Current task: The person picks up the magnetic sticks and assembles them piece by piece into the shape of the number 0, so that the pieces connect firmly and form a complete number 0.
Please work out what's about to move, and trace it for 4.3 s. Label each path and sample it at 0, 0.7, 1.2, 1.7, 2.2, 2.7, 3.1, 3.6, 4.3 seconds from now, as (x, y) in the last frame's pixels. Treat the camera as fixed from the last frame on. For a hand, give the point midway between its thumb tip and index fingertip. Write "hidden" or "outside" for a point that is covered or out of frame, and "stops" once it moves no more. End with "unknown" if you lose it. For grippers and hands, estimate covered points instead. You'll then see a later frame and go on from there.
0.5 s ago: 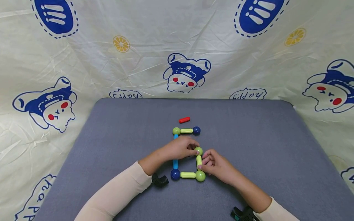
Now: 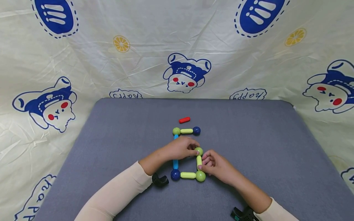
red magnetic stick: (185, 120) (185, 120) (185, 120) (185, 120) (185, 120) (185, 120) (185, 120) (186, 121) (196, 118)
left hand: (205, 150) (202, 145) (188, 143) (183, 148) stops
right hand: (206, 162) (206, 161) (206, 162) (207, 154) (203, 132) (194, 120) (191, 118) (192, 121) (201, 119)

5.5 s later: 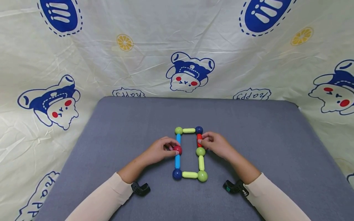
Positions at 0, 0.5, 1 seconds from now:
right hand: (206, 139) (207, 132) (206, 134)

